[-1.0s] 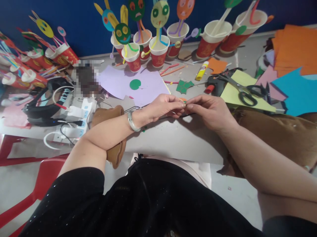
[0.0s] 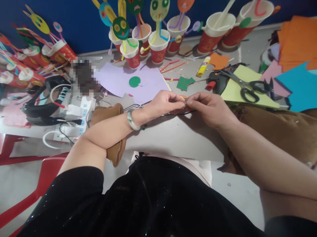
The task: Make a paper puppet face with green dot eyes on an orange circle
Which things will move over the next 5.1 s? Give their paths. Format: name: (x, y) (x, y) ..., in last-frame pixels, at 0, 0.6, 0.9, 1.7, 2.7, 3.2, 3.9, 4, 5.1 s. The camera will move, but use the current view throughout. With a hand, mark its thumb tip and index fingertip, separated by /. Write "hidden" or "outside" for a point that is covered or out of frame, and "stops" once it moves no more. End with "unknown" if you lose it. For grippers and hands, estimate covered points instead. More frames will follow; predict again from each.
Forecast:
tiny pale yellow paper dot: (185, 101) hidden hidden hidden (178, 126) stops
left hand: (185, 104)/(184, 106) (168, 115)/(171, 119) (166, 116)/(169, 120) unknown
right hand: (181, 100)/(187, 105) (178, 126)/(182, 129) (181, 125)/(182, 129) (184, 129)/(182, 132) (174, 147)/(179, 129) (177, 147)/(179, 131) (174, 147)/(178, 131) stops

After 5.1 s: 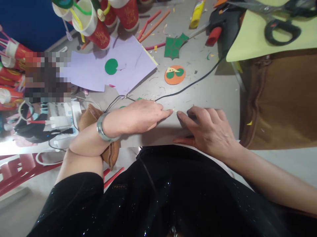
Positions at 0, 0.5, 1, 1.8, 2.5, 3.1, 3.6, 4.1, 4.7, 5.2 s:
yellow glue pen: (197, 13) (197, 13) (197, 13) (197, 13) outside (195, 29) (204, 15) (191, 40) (179, 62) (179, 65)
left hand: (154, 117)/(168, 115) (156, 115)/(168, 116) (159, 99)/(163, 101) (166, 100)/(168, 91) (169, 102)/(169, 89) (169, 104)/(169, 88) (173, 91)/(169, 79) (176, 108)/(169, 94) (176, 112)/(171, 89) (175, 111)/(170, 90)
right hand: (173, 136)/(175, 114) (177, 133)/(178, 114) (203, 88)/(205, 95) unknown

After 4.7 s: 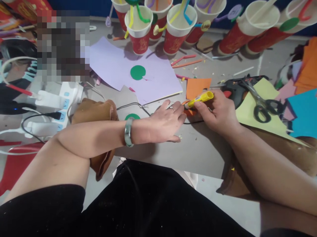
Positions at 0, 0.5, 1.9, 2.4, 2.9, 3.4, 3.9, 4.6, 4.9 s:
yellow glue pen: (199, 99) (197, 101) (208, 102) (211, 99) (214, 98) (211, 101) (246, 83) (223, 83) (220, 96)
right hand: (192, 102)/(198, 99) (191, 104)/(191, 100) (197, 103)/(202, 98) (200, 99)/(207, 97) (201, 98)/(210, 95) (198, 101)/(208, 98) (240, 75)/(237, 83) (213, 87)/(223, 87) (203, 90)/(215, 92)

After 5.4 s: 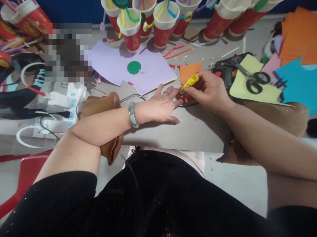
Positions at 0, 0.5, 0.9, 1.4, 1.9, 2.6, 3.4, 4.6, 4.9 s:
yellow glue pen: (189, 83) (187, 81) (195, 77) (192, 79) (187, 83) (202, 72) (210, 74) (199, 86) (202, 85)
right hand: (179, 89)/(187, 84) (177, 85)/(187, 83) (184, 77)/(197, 76) (181, 80)/(195, 78) (176, 90)/(188, 87) (191, 73)/(204, 74) (201, 70)/(211, 73) (201, 83)/(201, 84) (189, 112)/(190, 114)

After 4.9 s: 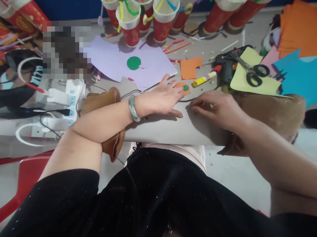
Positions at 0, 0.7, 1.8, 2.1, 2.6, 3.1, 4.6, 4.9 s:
tiny pale yellow paper dot: hidden hidden hidden hidden (201, 107) (200, 104) (201, 102) (201, 101)
left hand: (181, 114)/(182, 102) (175, 98)/(181, 104) (179, 89)/(186, 93) (175, 90)/(183, 94) (187, 102)/(191, 104) (196, 108)/(200, 109) (203, 104)/(198, 107) (205, 103)/(198, 107)
right hand: (191, 106)/(192, 108) (180, 128)/(180, 120) (183, 115)/(182, 119) (184, 114)/(183, 117) (198, 104)/(202, 109) (201, 103)/(203, 106) (203, 103)/(198, 103) (203, 102)/(199, 102)

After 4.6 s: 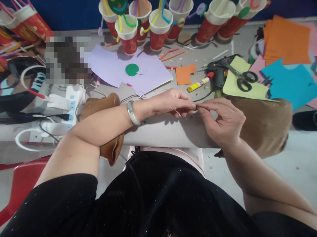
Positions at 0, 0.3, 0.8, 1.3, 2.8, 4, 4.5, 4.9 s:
left hand: (197, 109)/(194, 111) (199, 107)/(193, 111) (199, 105)/(190, 109) (196, 105)/(193, 110) (187, 104)/(184, 109) (185, 99)/(184, 104) (188, 93)/(186, 98) (174, 121)/(177, 119)
right hand: (198, 107)/(193, 108) (198, 106)/(194, 106) (195, 108)/(196, 108) (195, 105)/(194, 108) (190, 104)/(192, 106) (185, 115)/(180, 114) (183, 123)/(181, 116) (192, 122)/(187, 118)

